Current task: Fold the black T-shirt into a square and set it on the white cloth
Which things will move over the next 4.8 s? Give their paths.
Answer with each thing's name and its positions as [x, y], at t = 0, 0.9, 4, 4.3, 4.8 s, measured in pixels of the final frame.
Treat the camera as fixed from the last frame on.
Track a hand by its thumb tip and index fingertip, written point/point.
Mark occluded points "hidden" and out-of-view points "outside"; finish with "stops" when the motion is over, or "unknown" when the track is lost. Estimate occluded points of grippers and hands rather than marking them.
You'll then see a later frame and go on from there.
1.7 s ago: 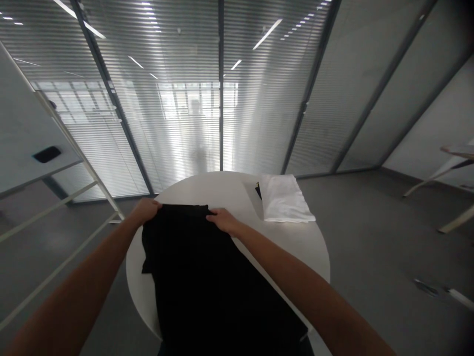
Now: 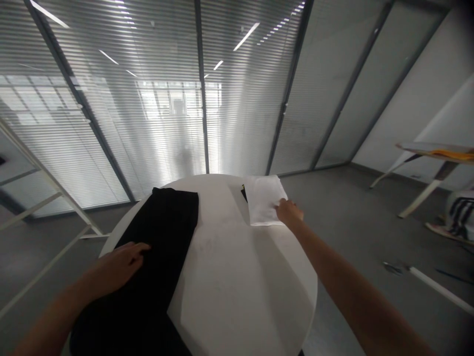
large white shirt: [265, 200] [259, 207] [138, 276] [142, 254] [142, 254]
plain black garment: [244, 194] [244, 194] [244, 194] [263, 195] [261, 197]
right hand: [277, 204]/[281, 202] [240, 168]/[239, 170] [184, 297]/[184, 299] [249, 207]/[251, 204] [263, 194]/[265, 196]

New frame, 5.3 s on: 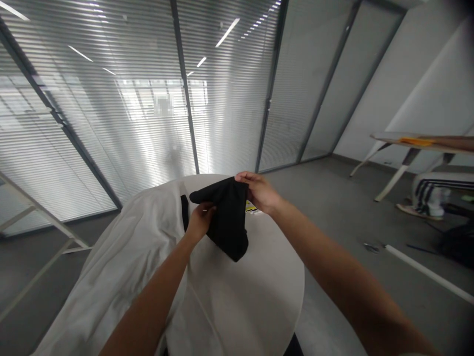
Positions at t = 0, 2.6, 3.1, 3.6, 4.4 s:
plain black garment: [227, 215] hidden [141, 261] [132, 269] [132, 269]
black T-shirt with yellow and white print: [252, 208] [252, 208] [252, 208] [252, 208] [246, 189]
right hand: [236, 179]/[236, 181] [180, 232]/[186, 234] [144, 291]/[150, 287] [204, 243]/[204, 247] [250, 176]/[250, 178]

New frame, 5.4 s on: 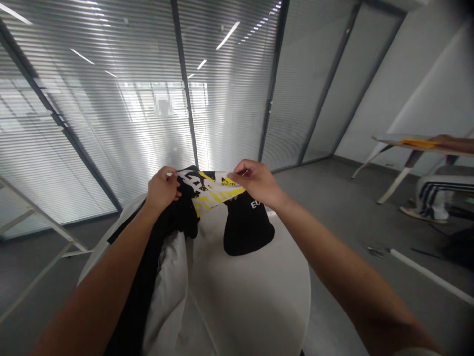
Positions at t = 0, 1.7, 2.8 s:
black T-shirt with yellow and white print: [230, 206] [153, 273] [150, 278]
left hand: [179, 175]/[180, 174] [156, 218]/[153, 219] [148, 244]/[148, 234]
right hand: [227, 175]/[233, 178] [153, 348]/[140, 339] [254, 204]/[255, 206]

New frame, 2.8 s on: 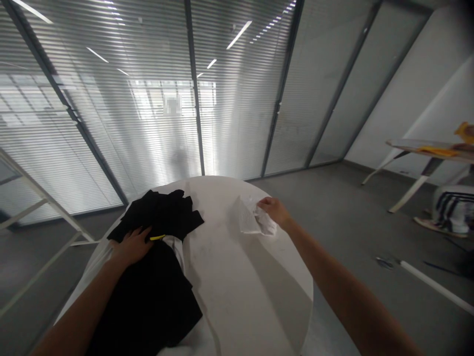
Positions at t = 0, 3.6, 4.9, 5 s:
white short-sleeved T-shirt: [256, 217] [149, 277] [132, 279] [132, 279]
left hand: [151, 239]/[152, 229] [156, 190]/[159, 188] [189, 256]/[189, 238] [185, 258]/[183, 239]
right hand: [258, 205]/[259, 207] [216, 248]/[212, 250] [245, 250]/[247, 232] unknown

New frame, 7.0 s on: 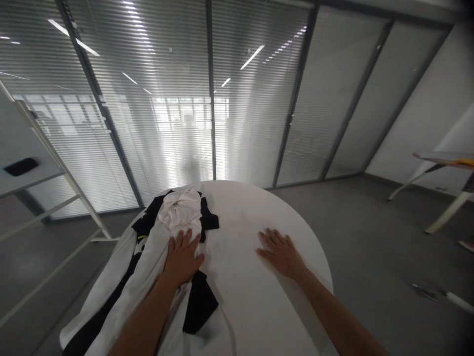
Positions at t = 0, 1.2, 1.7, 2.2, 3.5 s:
white short-sleeved T-shirt: [152, 267] [152, 267] [172, 269] [169, 266] [171, 237]
left hand: [200, 254]/[200, 235] [199, 254]/[200, 237] [175, 225]/[174, 216] [172, 206]/[172, 207] [147, 168]/[145, 167]
right hand: [260, 251]/[261, 234] [262, 254]/[261, 235] [262, 251]/[261, 236] [232, 231]/[227, 224] [230, 171]/[230, 175]

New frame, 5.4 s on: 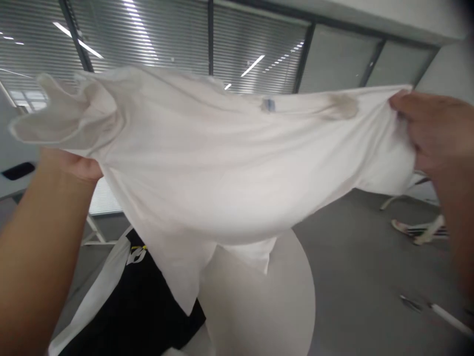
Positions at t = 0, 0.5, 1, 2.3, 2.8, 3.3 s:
white short-sleeved T-shirt: hidden [227, 220] [218, 255] [223, 259] stops

